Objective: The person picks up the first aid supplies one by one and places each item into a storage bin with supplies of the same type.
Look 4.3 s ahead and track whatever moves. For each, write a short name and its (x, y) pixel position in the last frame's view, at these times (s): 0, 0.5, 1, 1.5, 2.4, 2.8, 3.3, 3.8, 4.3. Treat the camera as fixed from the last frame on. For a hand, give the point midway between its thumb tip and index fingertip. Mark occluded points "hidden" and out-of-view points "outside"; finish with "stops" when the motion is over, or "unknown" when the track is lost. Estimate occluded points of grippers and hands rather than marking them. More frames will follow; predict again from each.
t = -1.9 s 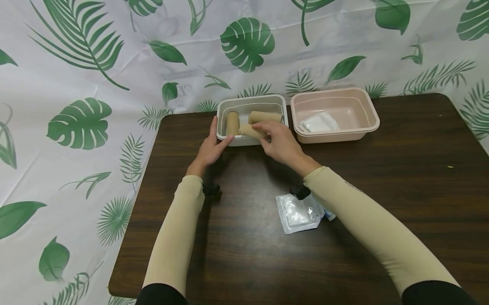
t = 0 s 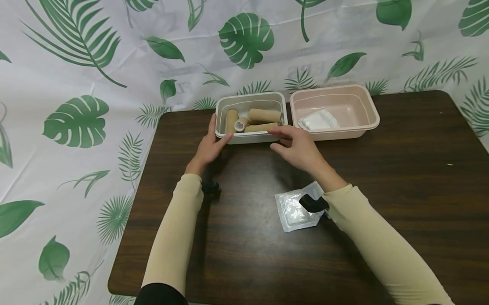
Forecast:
clear white gauze packet: (297, 210) (297, 210) (297, 210) (297, 209) (299, 201) (296, 201) (294, 204) (295, 199) (298, 191)
right hand: (272, 140) (306, 173) (304, 204) (304, 211) (309, 200) (308, 198) (301, 200) (305, 199) (308, 189)

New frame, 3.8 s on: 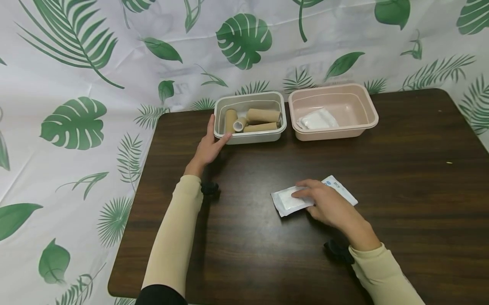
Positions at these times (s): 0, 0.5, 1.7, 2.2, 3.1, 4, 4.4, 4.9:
clear white gauze packet: (294, 199) (297, 191) (335, 114) (335, 117) stops
right hand: (304, 199) (307, 189) (342, 112) (339, 113) (344, 121) (328, 184) (326, 202) (327, 204)

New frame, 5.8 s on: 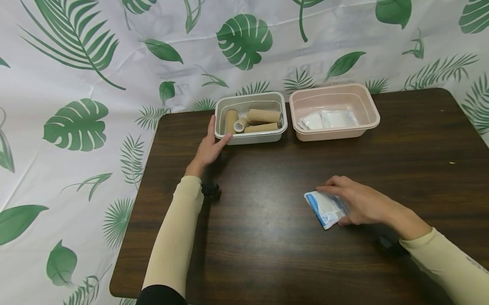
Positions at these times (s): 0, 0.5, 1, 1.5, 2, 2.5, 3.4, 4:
blue and white surgical packet: (329, 207) (330, 205) (325, 196) (328, 160) (330, 126) (326, 120) (324, 119) (322, 123)
right hand: (328, 206) (327, 205) (324, 197) (328, 168) (327, 133) (324, 124) (322, 125) (329, 123)

